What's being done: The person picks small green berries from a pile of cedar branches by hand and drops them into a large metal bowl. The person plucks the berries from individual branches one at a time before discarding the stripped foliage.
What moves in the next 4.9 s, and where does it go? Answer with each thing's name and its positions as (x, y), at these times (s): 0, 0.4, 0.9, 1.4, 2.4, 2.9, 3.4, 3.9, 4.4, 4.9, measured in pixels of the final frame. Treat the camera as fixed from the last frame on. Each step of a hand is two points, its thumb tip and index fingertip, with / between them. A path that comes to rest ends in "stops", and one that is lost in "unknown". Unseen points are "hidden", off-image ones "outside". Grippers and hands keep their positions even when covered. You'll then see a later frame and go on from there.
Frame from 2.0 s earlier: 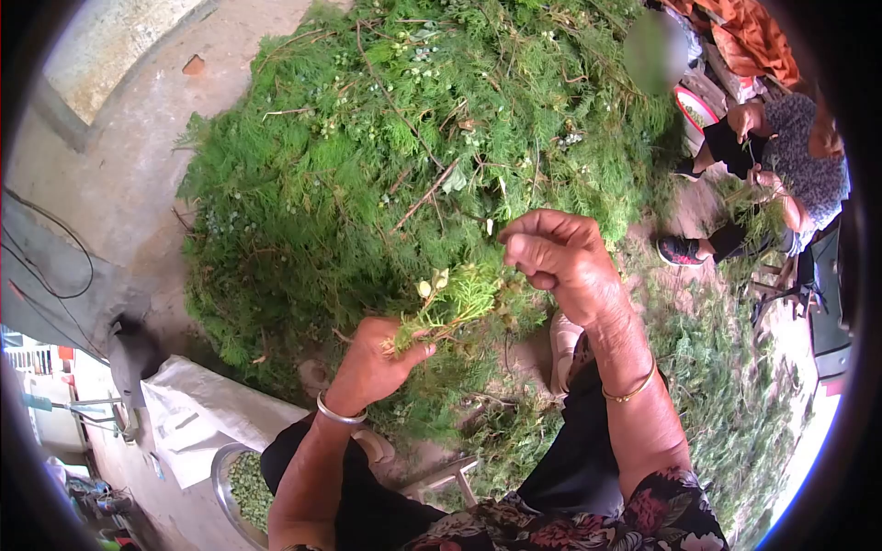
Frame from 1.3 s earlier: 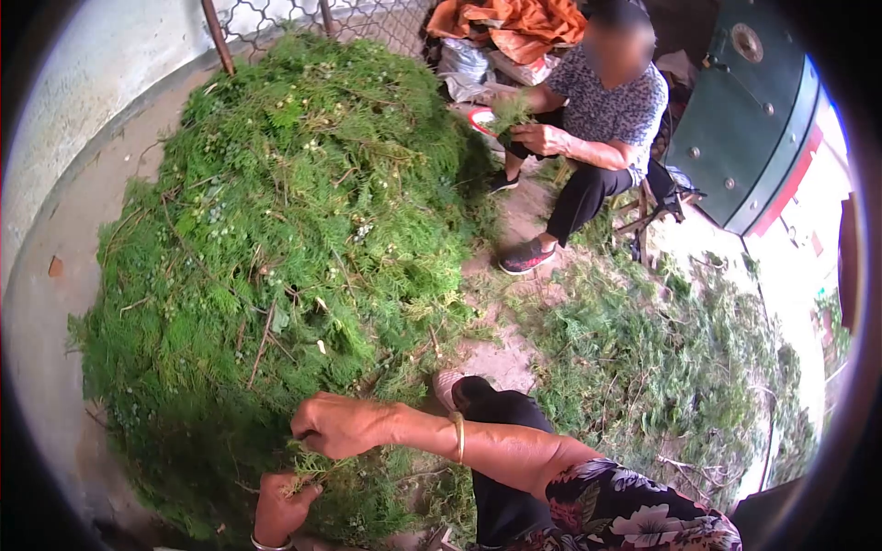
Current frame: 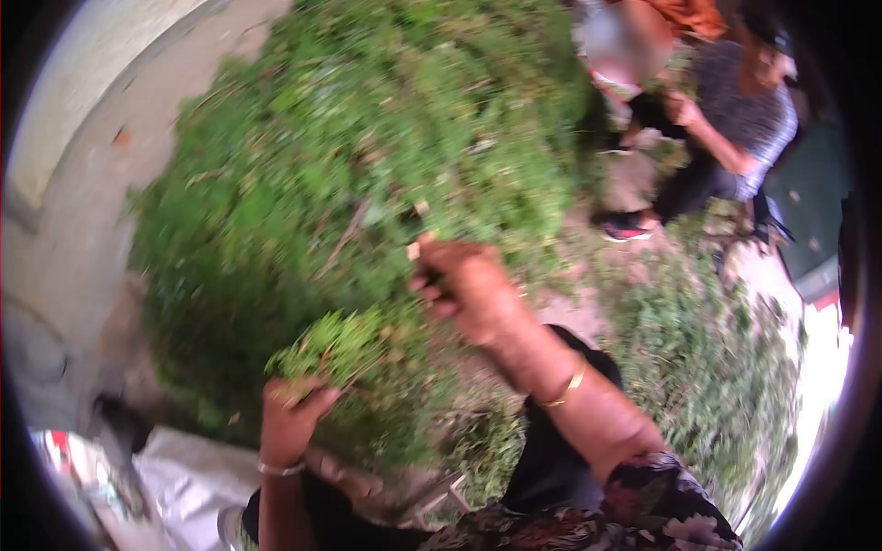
green cedar sprig: (331, 353) (323, 358) (329, 363) (324, 385) (325, 345) (320, 340) (284, 335) (280, 343) (268, 346) (271, 370)
handful of green berries: hidden hidden hidden hidden (409, 319) (421, 307) (433, 296) (387, 315) (431, 283) (290, 365)
left hand: (332, 399)/(321, 390) (330, 406)/(323, 393) (336, 420)/(331, 405) (332, 430)/(324, 431) (329, 383)/(333, 385) (319, 374)/(327, 383) (301, 390)/(293, 369) (298, 382)/(295, 368) (282, 387)/(265, 373) (288, 399)/(297, 401)
right hand: (423, 239)/(420, 269) (386, 309)/(370, 300) (370, 383)/(389, 368) (368, 393)/(381, 387) (400, 291)/(390, 302) (404, 286)/(392, 294) (425, 242)/(424, 267) (357, 330)/(370, 316) (425, 254)/(410, 266) (267, 321)/(247, 329)

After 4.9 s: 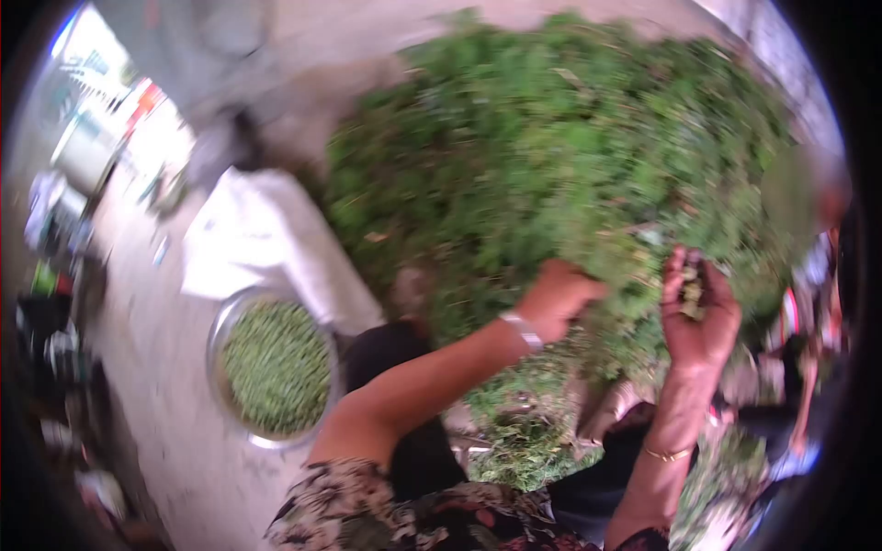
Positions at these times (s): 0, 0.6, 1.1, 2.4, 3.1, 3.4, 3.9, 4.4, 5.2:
green cedar sprig: (613, 269) (601, 247) (645, 268) (658, 285) (651, 290) (646, 283) (653, 294) (642, 268) (645, 272)
handful of green berries: hidden hidden hidden hidden hidden (726, 324) (718, 326) (709, 328) (662, 330)
left hand: (604, 296)/(599, 302) (596, 274)/(586, 269) (644, 311)/(641, 299) (640, 319)/(637, 309) (636, 323)/(632, 312) (636, 314)/(633, 305) (636, 326)/(636, 316) (634, 284)/(628, 278) (638, 287)/(636, 279)
right hand: (710, 263)/(692, 250) (262, 298)/(299, 257) (678, 304)/(691, 312) (694, 316)/(703, 304) (689, 314)/(694, 307) (736, 303)/(727, 307) (688, 325)/(692, 330) (718, 310)/(713, 308) (650, 331)/(659, 322)

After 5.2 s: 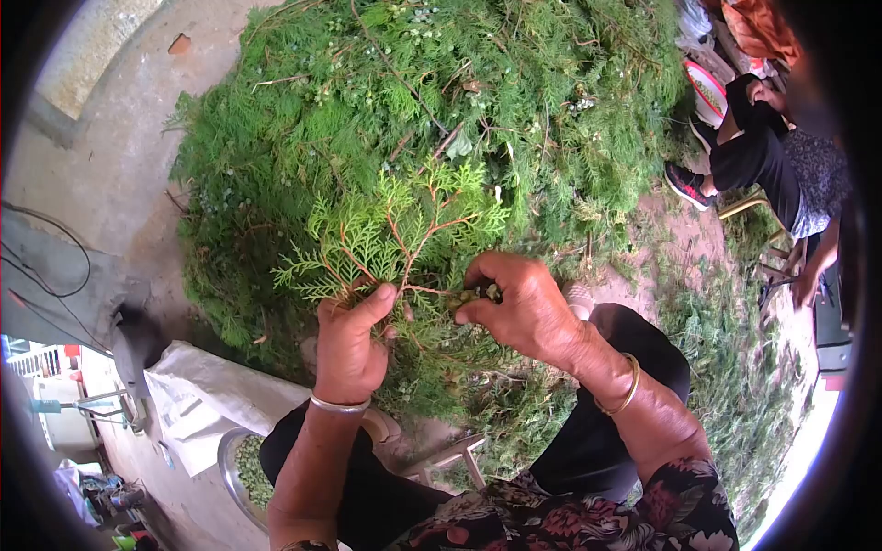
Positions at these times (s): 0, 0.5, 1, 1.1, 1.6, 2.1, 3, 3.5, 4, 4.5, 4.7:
green cedar sprig: (393, 255) (364, 256) (377, 255) (382, 253) (389, 249) (386, 233) (316, 230) (260, 290) (257, 280) (343, 230) (364, 231)
handful of green berries: (485, 292) (531, 265) hidden hidden hidden hidden hidden hidden hidden hidden hidden
left hand: (389, 288)/(385, 276) (347, 277)/(347, 269) (364, 286)/(359, 278) (368, 286)/(364, 279) (369, 279)/(366, 270) (374, 271)/(364, 259) (317, 278)/(313, 257) (275, 306)/(284, 313) (233, 325)/(239, 307) (305, 245)/(318, 240) (326, 243)/(339, 242)
right hand: (463, 311)/(477, 284) (515, 238)/(513, 243) (474, 296)/(468, 297) (471, 303)/(466, 304) (507, 262)/(502, 261) (464, 294)/(467, 289) (539, 348)/(524, 308) (162, 520)/(163, 489) (192, 461)/(189, 426) (518, 233)/(514, 232) (490, 279)/(490, 236)

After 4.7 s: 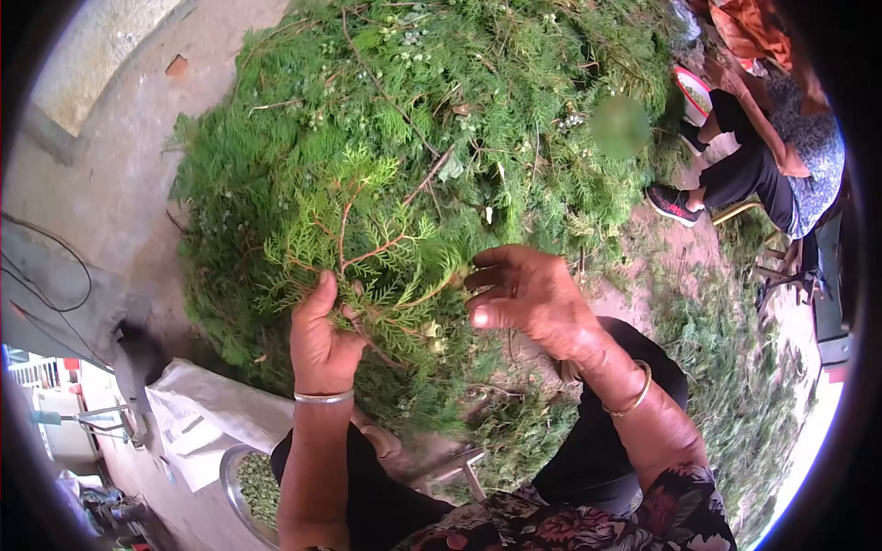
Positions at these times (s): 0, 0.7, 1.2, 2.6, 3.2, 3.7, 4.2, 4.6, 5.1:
green cedar sprig: (358, 259) (365, 284) (363, 292) (374, 287) (380, 288) (379, 266) (345, 275) (373, 273) (363, 267)
handful of green berries: hidden hidden hidden hidden hidden hidden (543, 235) (538, 244) (530, 259)
left hand: (322, 271)/(335, 270) (348, 285)/(348, 287) (351, 285)/(343, 295) (349, 281)/(353, 288) (355, 285)/(357, 290) (415, 313)/(410, 296) (348, 291)/(352, 291) (372, 289)/(379, 290) (379, 290)/(370, 286)
right hand: (476, 304)/(477, 262) (473, 302)/(464, 283) (469, 331)/(456, 322) (437, 332)/(438, 323) (442, 314)/(441, 308) (482, 274)/(485, 270) (550, 215)/(540, 222) (465, 289)/(465, 274) (466, 301)/(474, 306)

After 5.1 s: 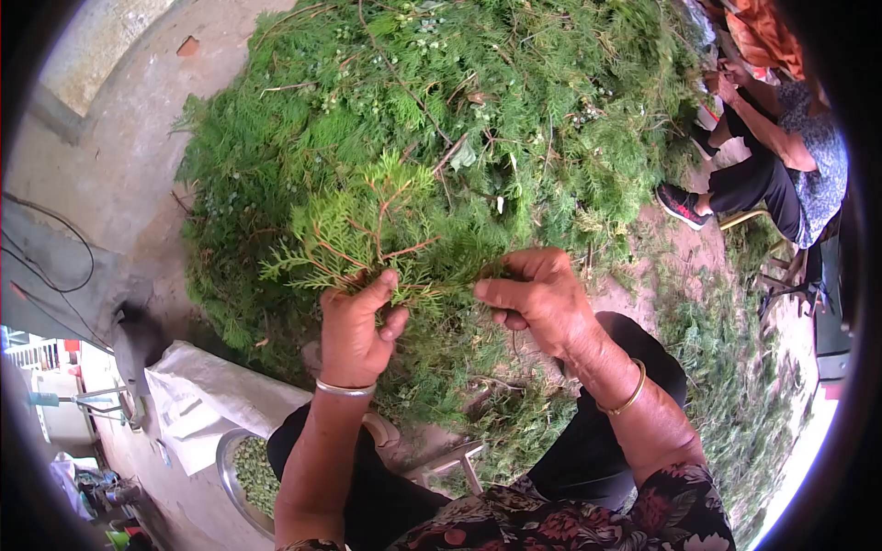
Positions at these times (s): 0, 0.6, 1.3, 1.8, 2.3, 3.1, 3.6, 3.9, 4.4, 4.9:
green cedar sprig: (375, 248) (307, 232) hidden hidden hidden hidden hidden hidden hidden hidden
forked cedar branch with bare twigs: hidden hidden hidden hidden hidden (457, 344) (435, 316) (364, 287) (406, 280) (416, 278)
handful of green berries: (544, 247) (534, 264) (523, 309) (530, 283) (523, 277) (561, 280) (552, 287) hidden hidden hidden
left hand: (390, 272)/(380, 268) (289, 257)/(291, 249) (648, 378)/(659, 334) (574, 478)/(577, 496) (497, 513)/(500, 521) (469, 371)/(466, 365) (429, 317)/(438, 307) (362, 294)/(384, 285) (407, 291)/(439, 277) (419, 296)/(424, 281)
right hand: (478, 286)/(486, 292) (555, 236)/(519, 251) (515, 281)/(505, 291) (527, 251)/(520, 266) (521, 238)/(514, 261) (561, 241)/(553, 267) (539, 242)/(532, 265) (491, 274)/(485, 286) (437, 331)/(426, 318) (432, 334)/(438, 320)

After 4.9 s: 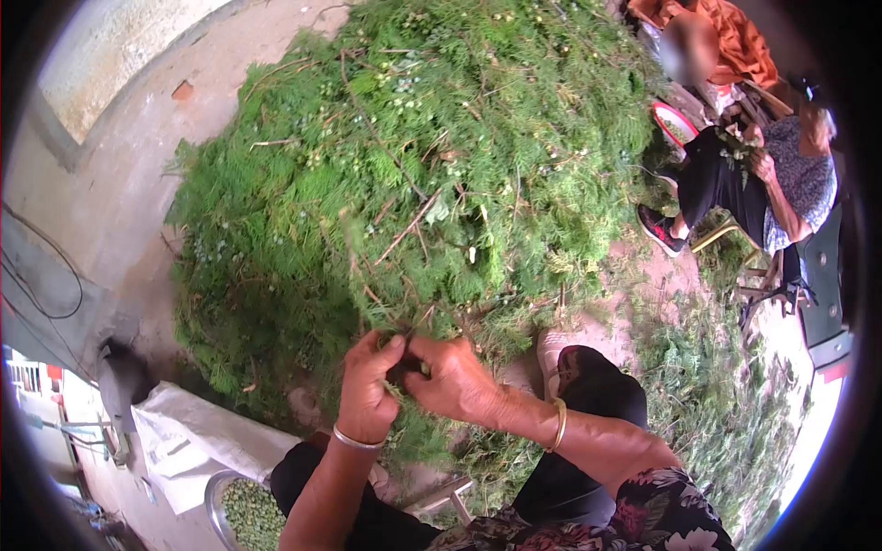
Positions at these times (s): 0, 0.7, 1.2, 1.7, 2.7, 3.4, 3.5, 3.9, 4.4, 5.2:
forked cedar branch with bare twigs: (397, 324) (401, 333) (392, 336) (371, 330) (411, 313) (355, 336) (378, 333) (342, 338) (375, 333) (294, 336)
left hand: (400, 339)/(403, 327) (402, 371)/(411, 367) (397, 376)/(402, 366) (389, 365)/(390, 358) (384, 327)/(398, 315) (370, 369)/(372, 360) (371, 372)/(375, 362) (350, 365)/(353, 350) (366, 346)/(373, 337) (284, 337)/(299, 327)
right hand: (412, 372)/(417, 360) (434, 361)/(439, 349) (426, 361)/(428, 352) (432, 344)/(423, 348) (494, 299)/(486, 318) (463, 304)/(464, 329) (465, 304)/(465, 330) (457, 310)/(457, 331) (479, 307)/(467, 311) (437, 328)/(435, 335)

